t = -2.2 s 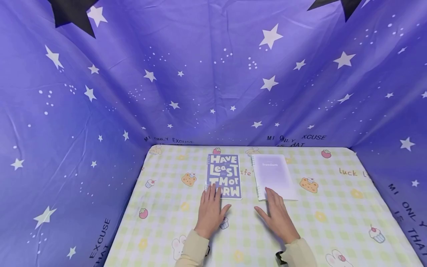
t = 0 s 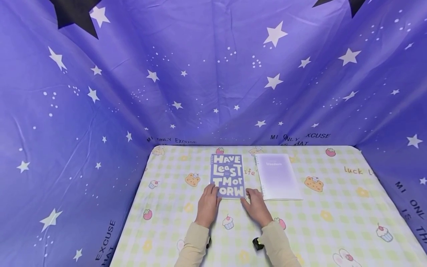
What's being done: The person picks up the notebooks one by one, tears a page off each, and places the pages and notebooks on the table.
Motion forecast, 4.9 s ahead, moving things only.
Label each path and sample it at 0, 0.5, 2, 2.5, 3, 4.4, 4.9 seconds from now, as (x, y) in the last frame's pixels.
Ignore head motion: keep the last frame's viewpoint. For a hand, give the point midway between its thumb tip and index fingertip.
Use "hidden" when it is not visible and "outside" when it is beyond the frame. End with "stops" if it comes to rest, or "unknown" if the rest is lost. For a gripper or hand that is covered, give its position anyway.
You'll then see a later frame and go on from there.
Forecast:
blue spiral notebook with white lettering: (228, 177) (228, 176) (227, 176) (227, 175) (225, 173) (221, 175) (218, 175)
left hand: (225, 193) (226, 193) (225, 194) (226, 191) (226, 190) (219, 178) (216, 176)
right hand: (249, 195) (250, 195) (248, 192) (247, 187) (242, 181) (220, 180) (215, 186)

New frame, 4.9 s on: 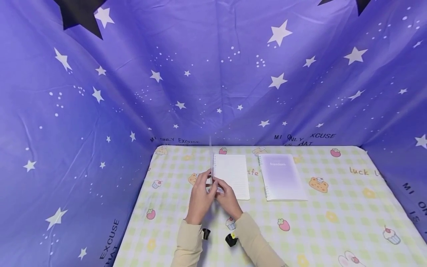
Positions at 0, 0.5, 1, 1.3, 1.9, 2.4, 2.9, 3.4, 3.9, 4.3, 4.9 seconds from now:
blue spiral notebook with white lettering: (222, 175) (217, 173) (217, 174) (216, 174) (214, 176) (215, 177) (215, 176) (214, 176) (214, 176) (214, 176) (216, 182)
left hand: (219, 176) (206, 176) (198, 178) (193, 180) (187, 187) (188, 192) (194, 192) (208, 185) (220, 188) (220, 191) (220, 196)
right hand: (218, 186) (209, 188) (208, 193) (209, 195) (212, 201) (212, 202) (211, 201) (220, 187) (230, 180) (238, 174) (245, 171)

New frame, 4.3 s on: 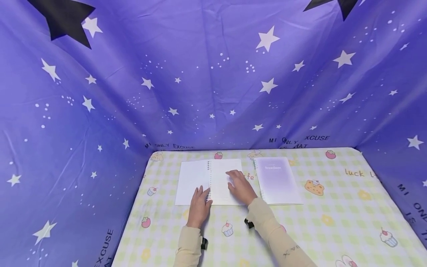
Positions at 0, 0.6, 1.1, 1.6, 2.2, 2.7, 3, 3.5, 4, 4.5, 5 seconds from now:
white notebook page: (225, 181) (225, 181) (225, 181) (225, 181) (228, 183) (227, 184) (227, 185) (224, 187) (222, 186) (222, 188) (222, 190)
left hand: (215, 196) (215, 201) (215, 202) (215, 202) (215, 202) (216, 202) (215, 200) (214, 188) (214, 183) stops
right hand: (233, 178) (240, 176) (243, 171) (244, 167) (242, 168) (239, 172) (236, 175) (232, 182) (229, 189) (229, 191) (227, 194)

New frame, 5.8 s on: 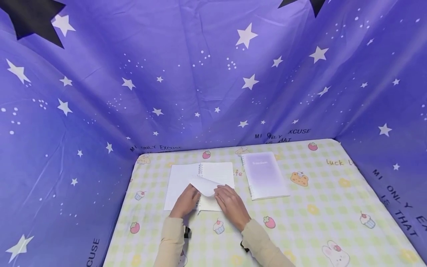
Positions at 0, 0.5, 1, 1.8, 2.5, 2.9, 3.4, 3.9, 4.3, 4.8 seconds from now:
white notebook page: (207, 188) (210, 195) (215, 201) (218, 217) (226, 227) (225, 225) (223, 213) (220, 209) (218, 211) (218, 215)
left hand: (206, 190) (207, 201) (206, 196) (206, 194) (208, 194) (205, 199) (210, 214) (211, 206) (209, 211) (208, 218)
right hand: (220, 196) (223, 202) (230, 209) (235, 226) (236, 234) (236, 225) (236, 211) (238, 204) (238, 200) (236, 200)

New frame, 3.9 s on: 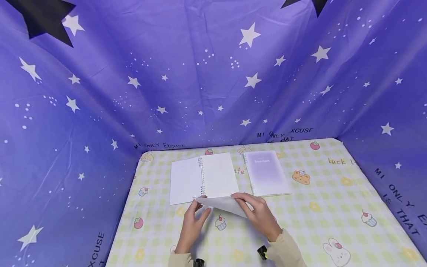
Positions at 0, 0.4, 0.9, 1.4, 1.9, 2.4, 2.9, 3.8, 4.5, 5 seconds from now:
white notebook page: (222, 205) (220, 207) (219, 210) (220, 219) (221, 228) (221, 233) (220, 234) (216, 235) stops
left hand: (213, 203) (212, 208) (210, 214) (210, 219) (211, 230) (209, 231) (208, 231) (204, 224) (192, 209) (183, 202)
right hand: (240, 200) (240, 196) (238, 197) (237, 195) (236, 200) (236, 205) (235, 206) (235, 203) (220, 197) (209, 195)

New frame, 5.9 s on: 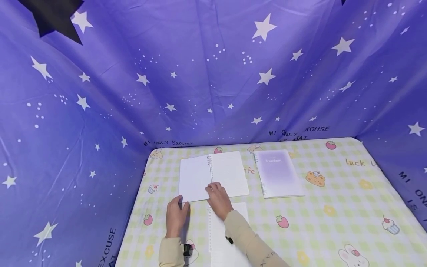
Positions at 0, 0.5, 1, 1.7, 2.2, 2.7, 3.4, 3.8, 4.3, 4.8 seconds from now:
blue spiral notebook with white lettering: (211, 176) (211, 175) (211, 175) (212, 175) (212, 175) (213, 174) (216, 173) (217, 173) (220, 173) (222, 174)
left hand: (189, 200) (187, 198) (183, 194) (183, 188) (187, 184) (191, 181) (199, 178) (205, 176) (212, 178) (213, 178)
right hand: (212, 194) (212, 195) (212, 194) (208, 195) (206, 192) (205, 188) (204, 183) (205, 181) (211, 180) (216, 178)

